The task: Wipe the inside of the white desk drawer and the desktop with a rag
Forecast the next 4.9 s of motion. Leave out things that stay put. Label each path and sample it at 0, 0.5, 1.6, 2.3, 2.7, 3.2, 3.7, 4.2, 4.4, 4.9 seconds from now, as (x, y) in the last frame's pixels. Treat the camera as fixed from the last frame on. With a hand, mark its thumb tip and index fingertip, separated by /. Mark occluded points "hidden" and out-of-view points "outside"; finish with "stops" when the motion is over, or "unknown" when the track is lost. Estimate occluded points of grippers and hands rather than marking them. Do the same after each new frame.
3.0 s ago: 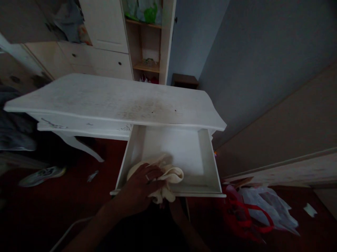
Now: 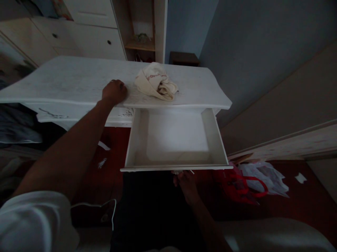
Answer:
cream cloth rag: (155, 82) (155, 82) (155, 82) (155, 82) (155, 82) (155, 82) (161, 86) (163, 99) (158, 118) (150, 118)
white desk drawer: (176, 139) (176, 135) (172, 118) (172, 115) stops
left hand: (126, 85)/(122, 86) (124, 87)/(122, 86) (124, 87)/(125, 88) (123, 88)/(124, 88) (123, 88)/(124, 88) (122, 87)/(124, 88) (163, 72)/(149, 65) (164, 93)/(162, 86) (154, 117)/(153, 110) (145, 117)/(136, 108)
right hand: (180, 172)/(172, 175) (180, 162)/(173, 167) (176, 118)/(172, 123) (173, 112)/(171, 121) (201, 83)/(200, 89) (201, 82)/(202, 92) (206, 83)/(202, 87) (203, 81)/(204, 90) stops

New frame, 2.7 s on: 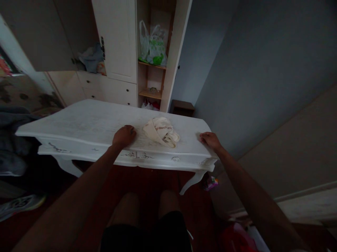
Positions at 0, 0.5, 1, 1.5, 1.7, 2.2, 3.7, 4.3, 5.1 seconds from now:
cream cloth rag: (161, 132) (161, 132) (167, 135) (168, 146) (161, 165) (153, 162) hidden (192, 175) (185, 180)
left hand: (134, 132)/(135, 131) (133, 131)/(134, 130) (170, 125)/(159, 117) (169, 141)/(168, 134) (158, 163)/(158, 156) (149, 160)/(142, 151) unknown

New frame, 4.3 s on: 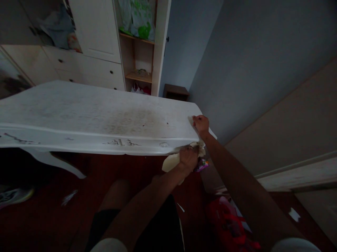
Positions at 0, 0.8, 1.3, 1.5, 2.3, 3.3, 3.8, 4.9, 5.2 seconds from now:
cream cloth rag: (182, 160) (173, 165) (147, 159) (143, 156) (161, 175) (168, 137) (171, 117) stops
left hand: (195, 154)/(197, 147) (172, 153)/(171, 146) (132, 144)/(133, 143) (126, 145)/(126, 143) (162, 157)/(163, 156) unknown

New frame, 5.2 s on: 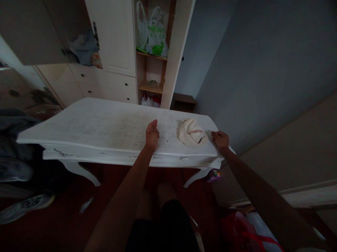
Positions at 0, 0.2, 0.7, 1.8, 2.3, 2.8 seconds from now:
left hand: (159, 129)/(157, 121) (161, 124)/(161, 124) (165, 126)/(162, 127) (165, 141)/(167, 144) (180, 157)/(184, 161) (183, 161)/(187, 162)
right hand: (212, 132)/(213, 138) (211, 131)/(213, 138) (212, 129)/(211, 135) (205, 132)/(206, 125) (203, 132)/(202, 126) (201, 131)/(203, 126)

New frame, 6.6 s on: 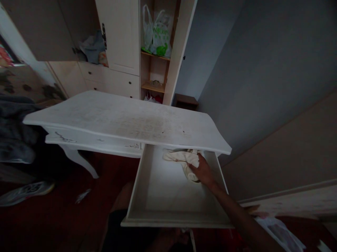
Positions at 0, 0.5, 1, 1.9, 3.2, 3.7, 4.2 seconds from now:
cream cloth rag: hidden (173, 156) (152, 157) (151, 169) (164, 201) (201, 201) (199, 183)
white desk drawer: (178, 185) (180, 184) (185, 186) (184, 185) (181, 180) (171, 183) (170, 186)
left hand: (182, 226)/(183, 227) (182, 227)/(183, 228) (178, 220)/(182, 216) (180, 230)/(186, 228) (181, 231)/(184, 228) (177, 229)/(180, 227) (173, 227)/(179, 223)

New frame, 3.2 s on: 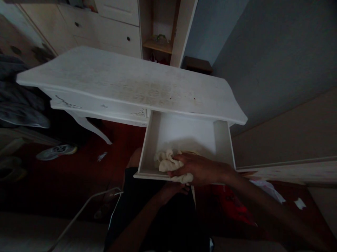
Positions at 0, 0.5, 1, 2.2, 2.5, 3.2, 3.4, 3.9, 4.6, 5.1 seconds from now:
cream cloth rag: (170, 162) (206, 164) (206, 150) (199, 156) (201, 156) (196, 148) (195, 145) (191, 145) (192, 146) (193, 148)
white desk drawer: (187, 147) (177, 149) (175, 152) (177, 152) (178, 151) (184, 152) (183, 152) (177, 155) (175, 157) (174, 156)
left hand: (185, 184)/(187, 182) (181, 182)/(184, 181) (178, 181)/(183, 178) (179, 181)/(183, 180) (180, 182)/(186, 182) (181, 184)/(186, 183) (180, 183)/(185, 182) (178, 183)/(182, 181) (178, 177)/(182, 176) (178, 175)/(183, 175)
right hand: (184, 183)/(168, 178) (221, 187)/(209, 177) (217, 152)/(214, 154) (201, 151)/(203, 137) (201, 138)/(210, 128) (198, 127)/(207, 125) (197, 126)/(206, 125) (197, 125)/(204, 123) (198, 126)/(207, 123) (199, 132)/(204, 125)

